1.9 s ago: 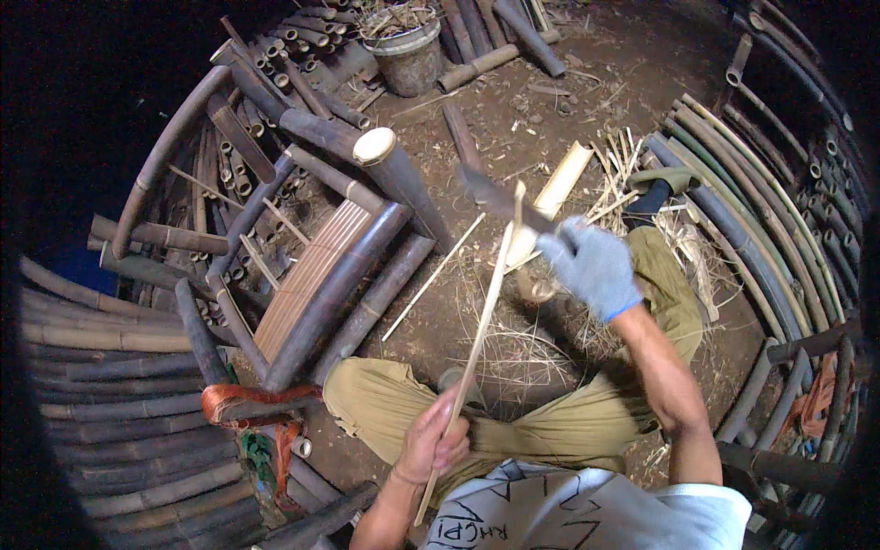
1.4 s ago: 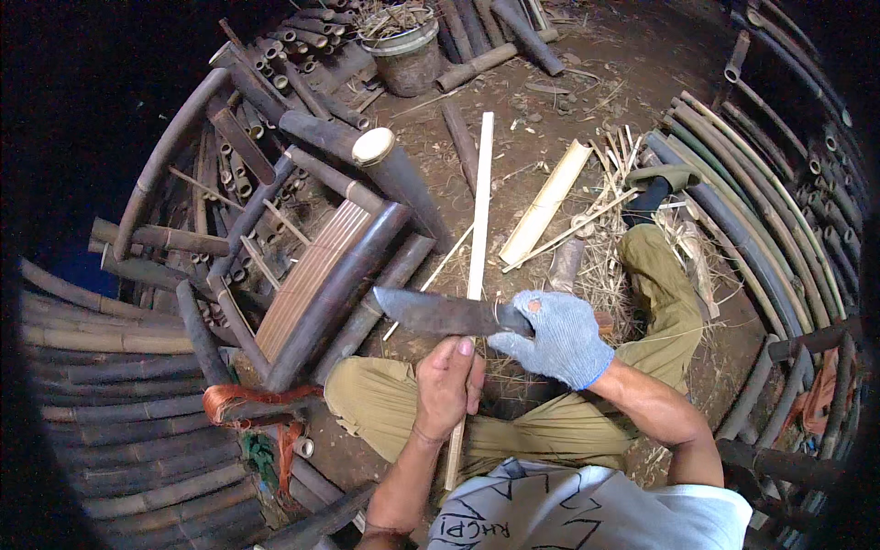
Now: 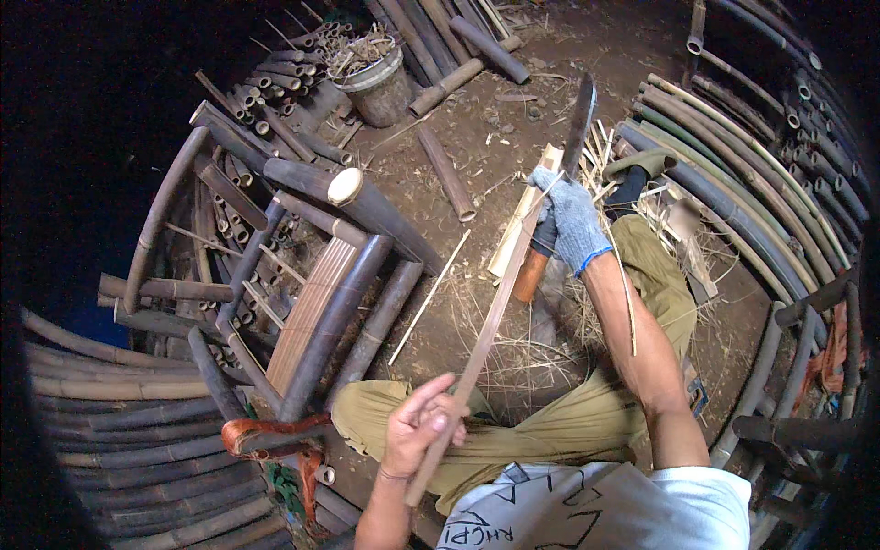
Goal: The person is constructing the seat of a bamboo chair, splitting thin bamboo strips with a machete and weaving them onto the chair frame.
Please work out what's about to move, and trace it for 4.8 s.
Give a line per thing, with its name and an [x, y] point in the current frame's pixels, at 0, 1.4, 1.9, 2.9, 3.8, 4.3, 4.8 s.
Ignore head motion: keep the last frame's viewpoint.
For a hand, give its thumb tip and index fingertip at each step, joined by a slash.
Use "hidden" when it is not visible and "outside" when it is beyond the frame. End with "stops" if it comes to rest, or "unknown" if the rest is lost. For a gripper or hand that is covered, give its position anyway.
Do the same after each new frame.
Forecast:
machete with orange wooden handle: [568, 168] [568, 306] [564, 304] [566, 319] stops
thin flat bamboo slat: [488, 330] [303, 266] [264, 259] [295, 269] [287, 281] [290, 300] [285, 294]
left hand: [436, 414]/[447, 382] [327, 329]/[347, 299] [292, 320]/[305, 299] [275, 301]/[287, 318] [270, 311]/[278, 322] [311, 262]/[304, 241] [296, 247]/[296, 237]
right hand: [535, 174]/[538, 189] [586, 320]/[588, 314] [585, 311]/[588, 305] [340, 180]/[343, 158] [335, 189]/[338, 167] stops

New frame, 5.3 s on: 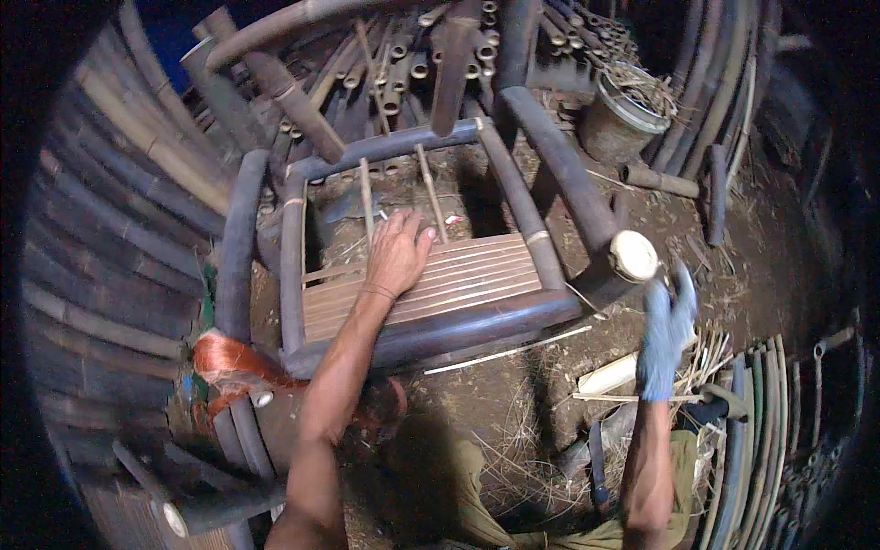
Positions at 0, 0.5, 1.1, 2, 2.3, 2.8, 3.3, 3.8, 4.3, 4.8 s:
thin orange binding cord: hidden hidden hidden [464, 242] [527, 263] [480, 258] [484, 232] [487, 279] stops
left hand: [441, 233]/[426, 211] [449, 284]/[422, 252] [443, 234]/[443, 235] [463, 241]/[463, 242] [460, 231]/[452, 244] [453, 250]/[447, 260] [457, 246]/[454, 250] [455, 239]/[444, 258] [454, 247]/[446, 254] [445, 251]/[443, 248]
right hand: [650, 293]/[677, 275] [530, 336]/[553, 331] [546, 143]/[556, 145] [466, 251]/[470, 236] [622, 309]/[615, 314] [499, 288]/[529, 245] [516, 206]/[509, 219] [501, 296]/[524, 311] [521, 305]/[534, 320] [550, 320]/[548, 308]

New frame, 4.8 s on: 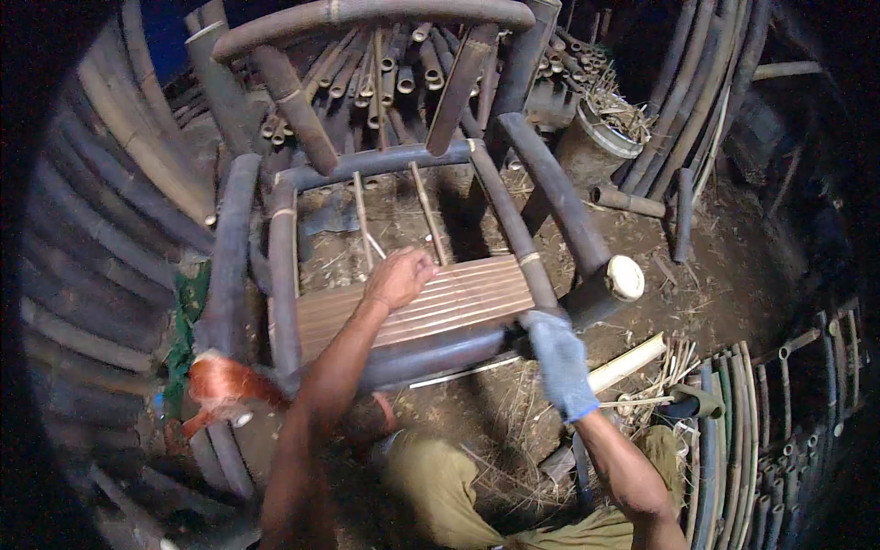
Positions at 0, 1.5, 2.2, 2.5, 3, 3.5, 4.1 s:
left hand: [434, 269]/[430, 265] [357, 272]/[352, 286] [371, 278]/[369, 281] [373, 283]/[376, 284] [374, 282]/[372, 291] [381, 291]/[380, 303] [367, 281]/[362, 284]
right hand: [543, 332]/[538, 322] [427, 244]/[432, 244] [387, 274]/[390, 267] [376, 280]/[378, 265] [540, 200]/[523, 224] [398, 339]/[414, 348] [429, 366]/[434, 359]

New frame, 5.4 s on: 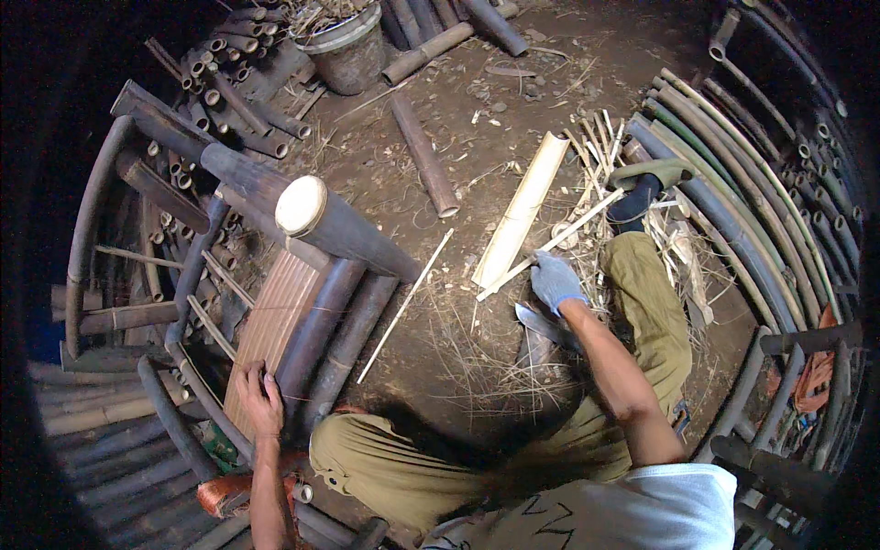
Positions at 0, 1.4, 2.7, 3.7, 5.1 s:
machete with orange wooden handle: [553, 331] [559, 307] [541, 246] [532, 265] [499, 250]
thin flat bamboo slat: [553, 243] [434, 346] [479, 407] [485, 398] [443, 458]
left hand: [265, 374]/[260, 363] [435, 410]/[444, 387] [456, 483]/[456, 459] [466, 474]/[466, 434] [419, 498]/[438, 466]
right hand: [533, 265]/[536, 261] [573, 328]/[577, 317] [554, 280]/[582, 269] [540, 312]/[564, 304] [516, 285]/[550, 269]

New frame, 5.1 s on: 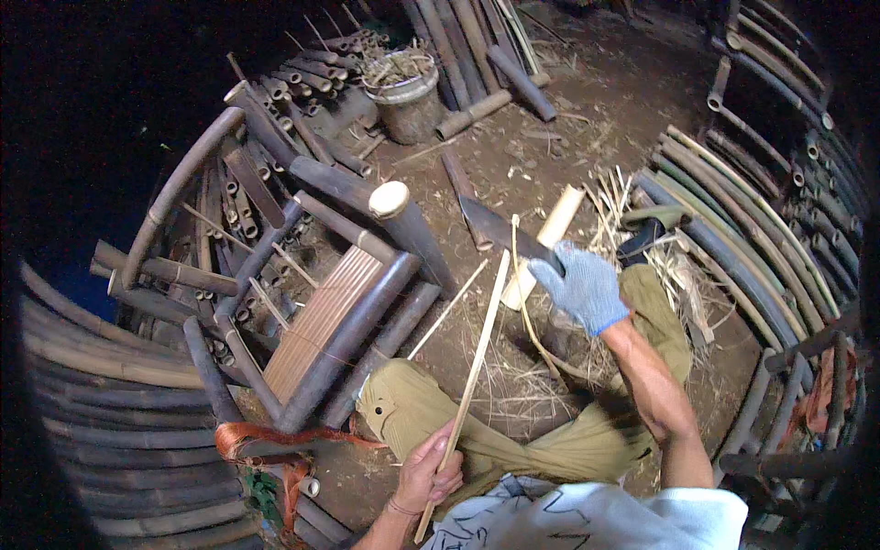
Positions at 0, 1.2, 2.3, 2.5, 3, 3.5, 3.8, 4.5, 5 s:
machete with orange wooden handle: [523, 243] [568, 199] [491, 298] [542, 247] [583, 214] [503, 298] [530, 248] [495, 339] [531, 238]
thin flat bamboo slat: [472, 382] [387, 321] [483, 332] [485, 380] [478, 353] [493, 330] [490, 353] [484, 294] [491, 345]
left hand: [442, 437]/[462, 417] [425, 409]/[428, 394] [473, 387]/[479, 376] [466, 434]/[470, 416] [441, 439]/[451, 433] [479, 390]/[495, 395] [464, 428]/[479, 431] [482, 351]/[495, 367] [476, 422]/[482, 401]
right hand: [533, 266]/[559, 265] [562, 234]/[568, 243] [510, 318]/[538, 309] [549, 269]/[574, 266] [572, 255]/[585, 257] [513, 323]/[542, 316] [542, 272]/[564, 270] [509, 358]/[536, 346] [549, 267]/[565, 271]

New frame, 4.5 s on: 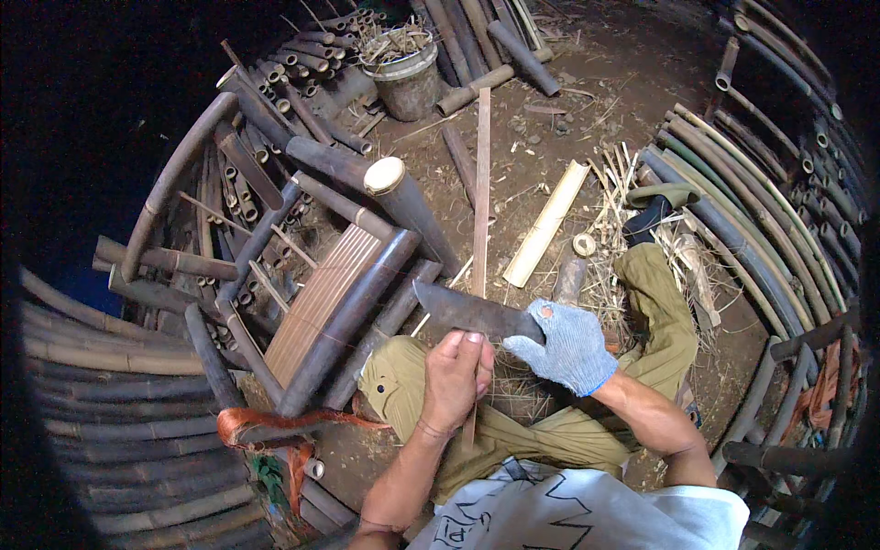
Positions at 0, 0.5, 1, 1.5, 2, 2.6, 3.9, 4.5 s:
machete with orange wooden handle: [492, 319] [528, 213] [494, 286] [529, 245] [543, 232] [489, 331] [553, 251] [480, 328]
thin flat bamboo slat: [478, 272] [488, 325] [466, 276] [491, 312] [475, 358] [484, 283] [460, 379] [474, 287]
left hand: [478, 331]/[492, 348] [473, 404]/[479, 383] [463, 331]/[470, 319] [476, 380]/[474, 357] [453, 426]/[454, 404] [473, 366]/[475, 336] [500, 329]/[482, 302] [468, 335]/[484, 350]
right hand: [506, 339]/[535, 326] [548, 243]/[565, 247] [515, 311]/[545, 304] [539, 271]/[567, 270] [554, 254]/[582, 262] [500, 353]/[530, 339] [523, 258]/[521, 274] [495, 350]/[516, 333]

